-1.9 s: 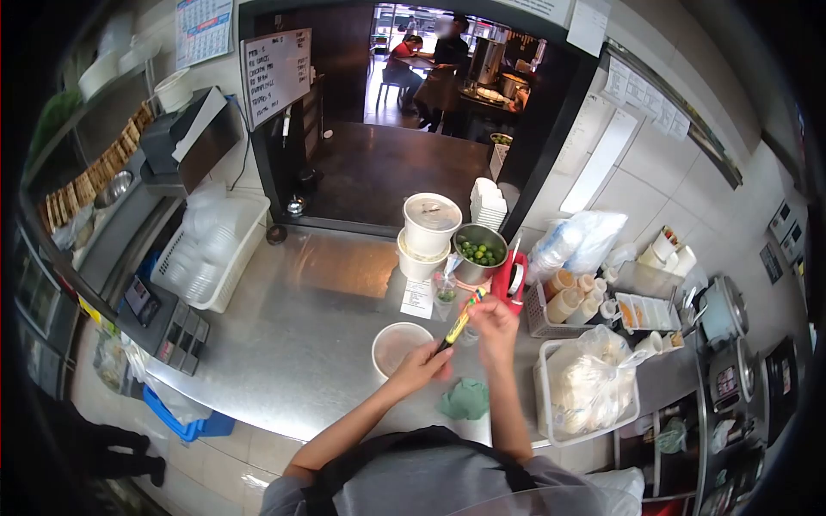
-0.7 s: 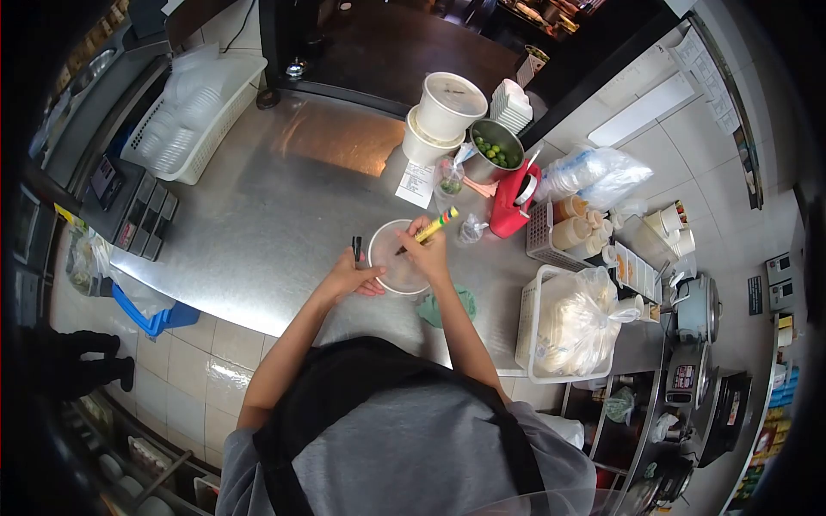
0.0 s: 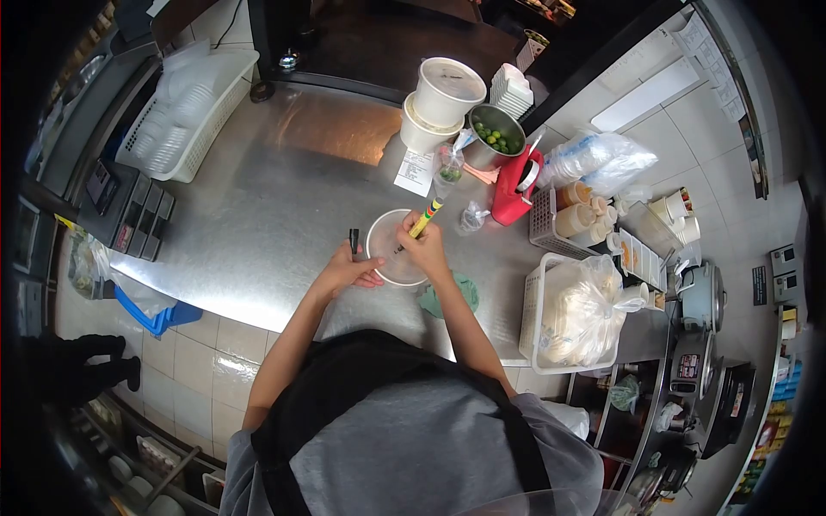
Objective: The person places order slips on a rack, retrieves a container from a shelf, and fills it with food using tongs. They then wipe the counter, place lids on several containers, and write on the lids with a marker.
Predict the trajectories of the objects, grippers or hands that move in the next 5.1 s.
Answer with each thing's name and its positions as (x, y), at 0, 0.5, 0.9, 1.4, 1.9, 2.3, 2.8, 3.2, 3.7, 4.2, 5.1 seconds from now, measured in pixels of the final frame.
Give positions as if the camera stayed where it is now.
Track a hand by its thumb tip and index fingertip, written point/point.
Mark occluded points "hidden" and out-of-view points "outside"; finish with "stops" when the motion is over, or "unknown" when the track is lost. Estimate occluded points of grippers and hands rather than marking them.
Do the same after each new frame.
yellow marker: (422, 222) (424, 219) (426, 219) (432, 216) (437, 213) (434, 213) (433, 215) (447, 204) (422, 232) (476, 195) (543, 151)
black marker cap: (354, 240) (354, 240) (354, 239) (353, 239) (354, 239) (354, 240) (354, 240) (380, 243) (407, 257) hidden hidden
white paper tub with clear lid: (399, 248) (399, 248) (399, 248) (399, 248) (399, 248) (399, 248) (399, 248) (399, 248) (399, 248) (403, 249) (374, 127)
green cloth: (449, 295) (449, 295) (449, 295) (449, 295) (449, 295) (449, 295) (449, 295) (449, 295) (449, 295) (449, 295) (429, 284)
left hand: (383, 259)/(361, 251) (383, 259)/(360, 251) (382, 259)/(361, 252) (382, 260)/(361, 251) (381, 260)/(361, 253) (381, 260)/(372, 257) (382, 259)/(368, 254) (386, 254)/(368, 245) (418, 262)/(400, 257) (372, 239)/(365, 236) (414, 251)/(422, 240)
right hand: (398, 228)/(410, 234) (400, 226)/(411, 233) (402, 224)/(413, 232) (405, 223)/(416, 231) (408, 220)/(419, 228) (408, 220)/(419, 227) (409, 220)/(420, 228) (409, 207)/(425, 221) (457, 205)/(470, 193) (560, 140)/(567, 129) (449, 293)/(457, 290)

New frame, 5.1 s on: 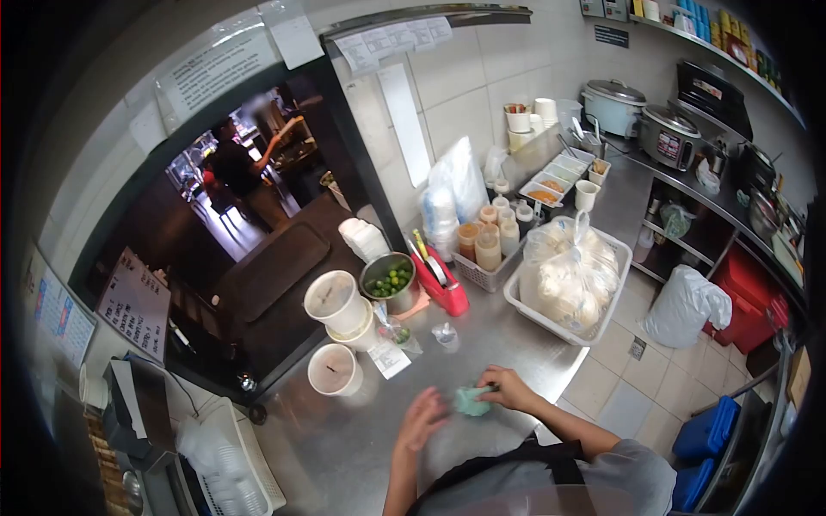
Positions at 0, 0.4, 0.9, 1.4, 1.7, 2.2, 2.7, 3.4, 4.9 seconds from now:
green cloth: (472, 400) (446, 402) (505, 360) stops
left hand: (435, 404)/(433, 392) (439, 386)/(446, 380) (510, 378)/(492, 361) (384, 246)/(374, 239) (354, 234)/(347, 230) unknown
right hand: (480, 397)/(482, 389) (496, 395)/(475, 379) (613, 250)/(606, 251) (588, 248)/(581, 249) (592, 252)/(586, 252) unknown

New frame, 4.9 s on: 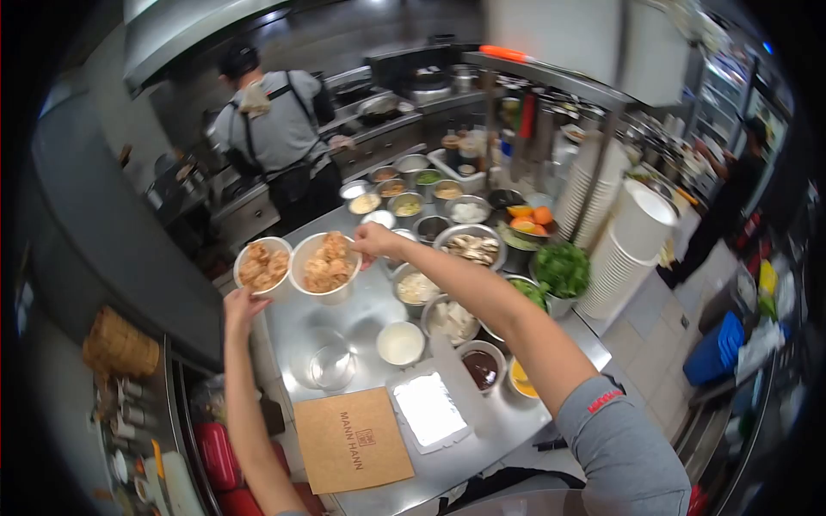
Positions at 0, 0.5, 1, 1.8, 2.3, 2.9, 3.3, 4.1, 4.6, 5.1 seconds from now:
white paper bowl of fried pieces: (263, 268) (597, 396) (740, 473) hidden hidden hidden hidden hidden hidden hidden
white paper bowl of fried pieces: (325, 266) (670, 385) hidden hidden hidden hidden hidden hidden hidden hidden
left hand: (250, 284)/(257, 290) (521, 389)/(505, 369) (744, 458)/(737, 462) unknown
right hand: (353, 249)/(360, 251) (716, 375)/(715, 378) unknown

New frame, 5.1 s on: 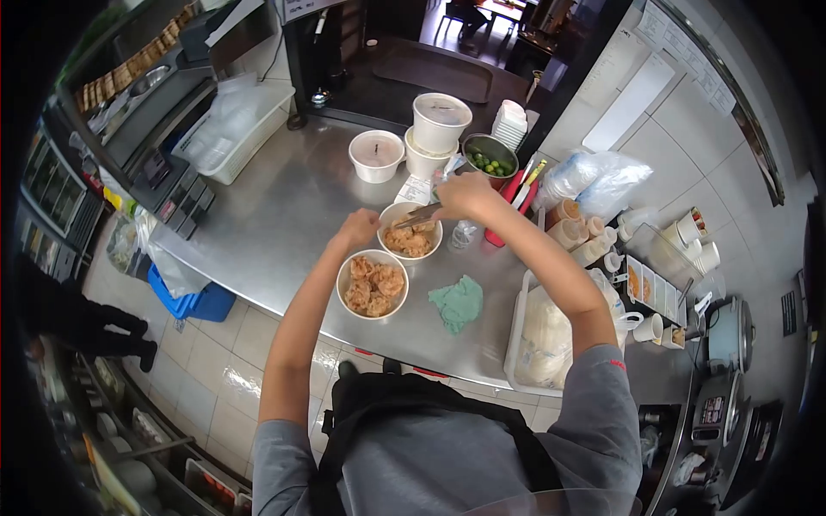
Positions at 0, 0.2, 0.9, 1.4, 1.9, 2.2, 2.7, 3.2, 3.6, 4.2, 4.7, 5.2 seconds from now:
metal tongs: (423, 213) (426, 203) (416, 204) (437, 205) (425, 199) (426, 218) (427, 215) (428, 212) (439, 209) (432, 205) (423, 199) (448, 218)
left hand: (377, 223)/(377, 219) (380, 226)/(383, 224) (385, 228)/(391, 220) (387, 227)/(391, 220) (385, 229)/(391, 219) (386, 229)/(391, 220) (385, 229)/(392, 219) (385, 229)/(393, 221) (388, 233)/(387, 209) stops
right hand: (438, 219)/(451, 201) (433, 218)/(445, 199) (430, 219)/(443, 198) (452, 217)/(464, 195) (444, 196)/(447, 181) (441, 204)/(445, 205) (431, 216)/(435, 218) (452, 209)/(449, 195) (455, 209)/(468, 190) (445, 207)/(454, 190) (437, 206)/(454, 189) (468, 233)/(476, 222)

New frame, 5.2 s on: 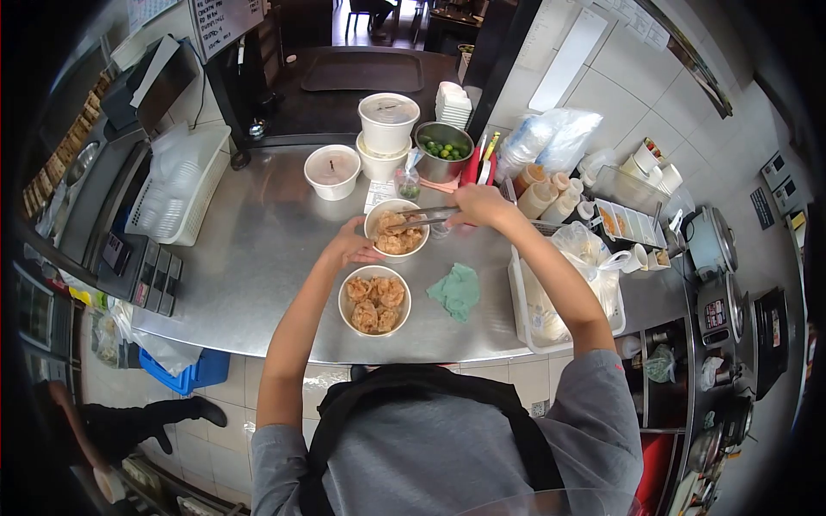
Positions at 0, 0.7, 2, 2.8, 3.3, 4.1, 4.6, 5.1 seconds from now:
metal tongs: (429, 215) (434, 227) (433, 220) (435, 198) (450, 216) (430, 178) (418, 197) (418, 202)
right hand: (453, 225)/(456, 211) (454, 246)/(461, 228) (454, 235)/(459, 215) (462, 213)/(460, 193) (474, 233)/(475, 210) (467, 178)/(453, 161) (445, 196)/(439, 178) (443, 199)/(437, 181)

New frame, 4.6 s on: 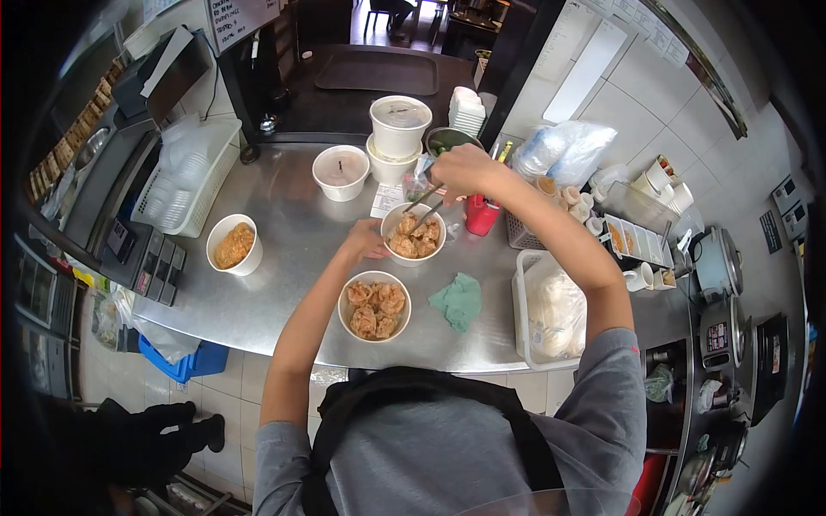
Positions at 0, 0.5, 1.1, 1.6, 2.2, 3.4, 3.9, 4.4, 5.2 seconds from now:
white paper bowl of fried pieces: (374, 307) (374, 307) (374, 307) (374, 307) (373, 301) (367, 295) stops
metal tongs: (425, 205) (424, 211) (433, 217) (458, 267) (408, 301) (383, 298) (405, 299) (392, 297) (399, 275)
left hand: (384, 241)/(385, 224) (385, 242)/(383, 224) (385, 241)/(384, 224) (324, 304)/(324, 288) (349, 321)/(339, 297) (347, 319)/(332, 295) (344, 316)/(327, 292) (341, 320)/(327, 290) (333, 311)/(323, 284)
right hand: (452, 206)/(447, 187) (450, 209)/(444, 190) (460, 225)/(463, 205) (482, 285)/(468, 252) (452, 305)/(430, 283) (424, 285)/(408, 275) (450, 309)/(432, 285) (430, 301)/(412, 278) (424, 295)/(418, 274)

